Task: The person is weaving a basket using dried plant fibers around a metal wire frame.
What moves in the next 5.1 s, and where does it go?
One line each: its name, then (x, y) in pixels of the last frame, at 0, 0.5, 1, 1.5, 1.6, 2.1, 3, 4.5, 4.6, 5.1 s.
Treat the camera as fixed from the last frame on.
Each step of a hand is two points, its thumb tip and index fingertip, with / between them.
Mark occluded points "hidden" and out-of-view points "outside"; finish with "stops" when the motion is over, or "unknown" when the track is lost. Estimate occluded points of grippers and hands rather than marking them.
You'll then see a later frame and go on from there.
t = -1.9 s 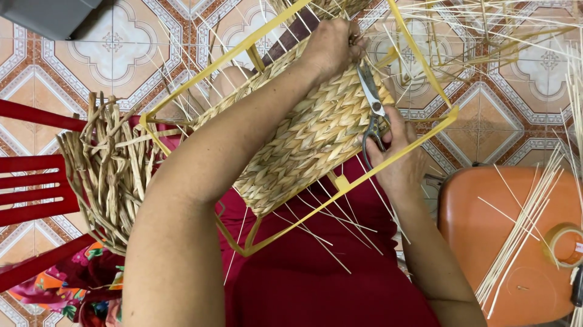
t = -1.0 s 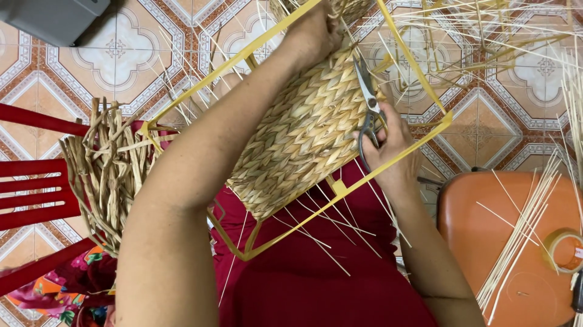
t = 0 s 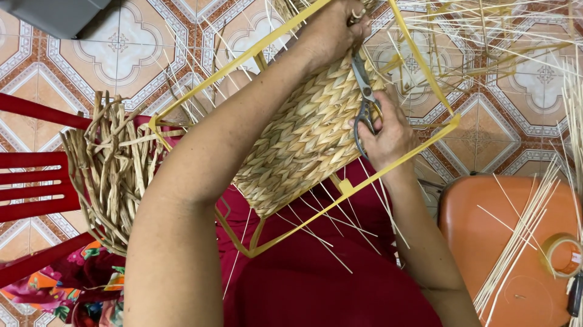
metal scissors with grey handles: (366, 94) (367, 109) (325, 112) (322, 109) (320, 110) (320, 108) (317, 99) (354, 141) (369, 132) (347, 128)
woven basket with yellow wire frame: (299, 124) (302, 120) (301, 118) (301, 118) (300, 118) (301, 117) (302, 114) (284, 113) stops
left hand: (368, 24)/(364, 28) (306, 68)/(307, 64) (276, 109)/(273, 78) (279, 88)/(273, 74) (281, 95)/(272, 76) (285, 87)/(282, 75) (274, 85)/(269, 73) (253, 102)/(255, 97) (175, 105)/(178, 98) (145, 149)/(128, 134)
right hand: (356, 124)/(379, 95) (363, 138)/(377, 110) (340, 139)/(336, 107) (336, 138)/(332, 104) (334, 138)/(330, 104) (332, 137)/(328, 104) (328, 126)/(322, 94) (361, 170)/(353, 137) (370, 166)/(369, 130) (365, 154)/(355, 120)

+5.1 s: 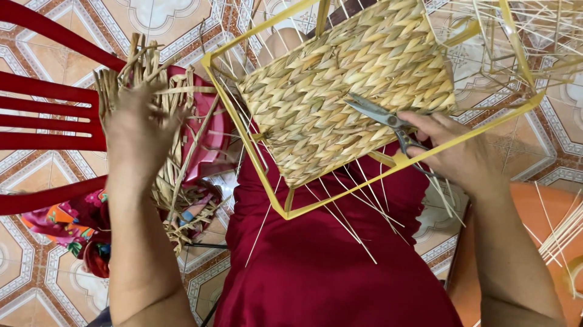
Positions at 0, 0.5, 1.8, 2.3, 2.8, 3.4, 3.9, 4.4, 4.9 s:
metal scissors with grey handles: (393, 121) (395, 117) (364, 115) (357, 95) (354, 96) (465, 157) (391, 193) (318, 151) (308, 152)
left hand: (182, 109)/(167, 90) (341, 91)/(334, 87) (322, 70)/(319, 54) (288, 79)/(284, 63) (308, 62)/(304, 47) (176, 138)/(180, 141) (206, 115)/(204, 118) (271, 142)/(253, 129) (257, 141)/(254, 133)
right hand: (406, 151)/(404, 113) (404, 145)/(403, 110) (385, 140)/(369, 112) (374, 123)/(365, 92) (367, 123)/(359, 92) (463, 185)/(471, 150) (403, 226)/(398, 184) (334, 184)/(327, 146) (327, 184)/(316, 146)

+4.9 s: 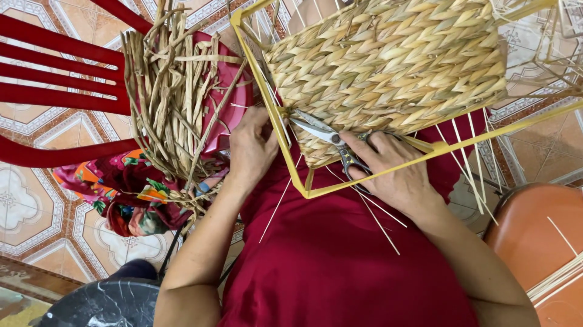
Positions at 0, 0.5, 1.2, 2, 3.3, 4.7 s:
metal scissors with grey handles: (336, 139) (338, 143) (333, 144) (398, 170) (374, 159) (467, 203)
woven basket with yellow wire frame: (384, 71) (384, 72) (386, 75) (398, 80) (396, 80) (391, 80)
left hand: (284, 122)/(282, 113) (277, 121)/(280, 123) (286, 126)/(285, 125) (328, 108)/(330, 102) (348, 108)/(346, 89) (409, 129)/(408, 117)
right hand: (352, 174)/(346, 134) (352, 177)/(347, 137) (351, 172)/(342, 138) (404, 201)/(409, 164) (384, 191)/(385, 158) (461, 228)/(469, 196)

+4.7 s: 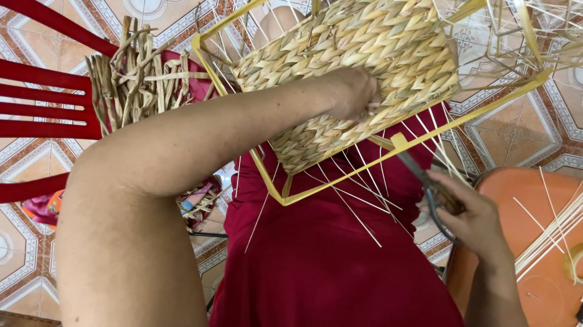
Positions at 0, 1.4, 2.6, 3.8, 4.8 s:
metal scissors with grey handles: (427, 183) (406, 136) (389, 128) (370, 159) (344, 159)
woven basket with yellow wire frame: (346, 77) (344, 77) (344, 78) (342, 66) (345, 59)
left hand: (365, 120)/(364, 109) (348, 117)/(348, 107) (357, 115)/(350, 108) (306, 162)/(316, 139) (311, 152)/(324, 141)
right hand: (426, 207)/(428, 176) (428, 165)/(420, 133) (408, 154)/(395, 123) (389, 186)/(376, 155) (367, 181)/(348, 155)

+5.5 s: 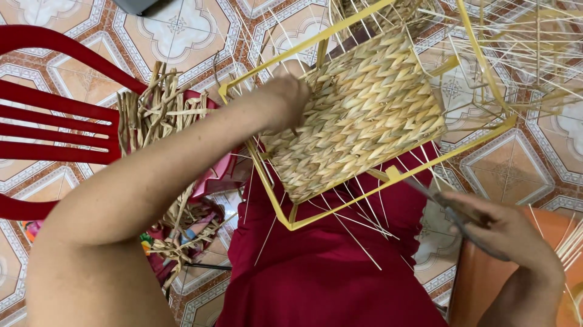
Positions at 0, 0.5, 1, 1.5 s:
metal scissors with grey handles: (444, 202) (388, 120) (369, 110) (430, 148)
woven basket with yellow wire frame: (351, 114) (346, 112) (343, 108) (341, 104)
left hand: (307, 129)/(299, 113) (300, 82)/(308, 71) (305, 97)/(305, 91) (216, 113)/(197, 83)
right hand: (450, 227)/(440, 196) (401, 147)/(397, 116) (381, 139)/(378, 106) (423, 177)/(432, 148)

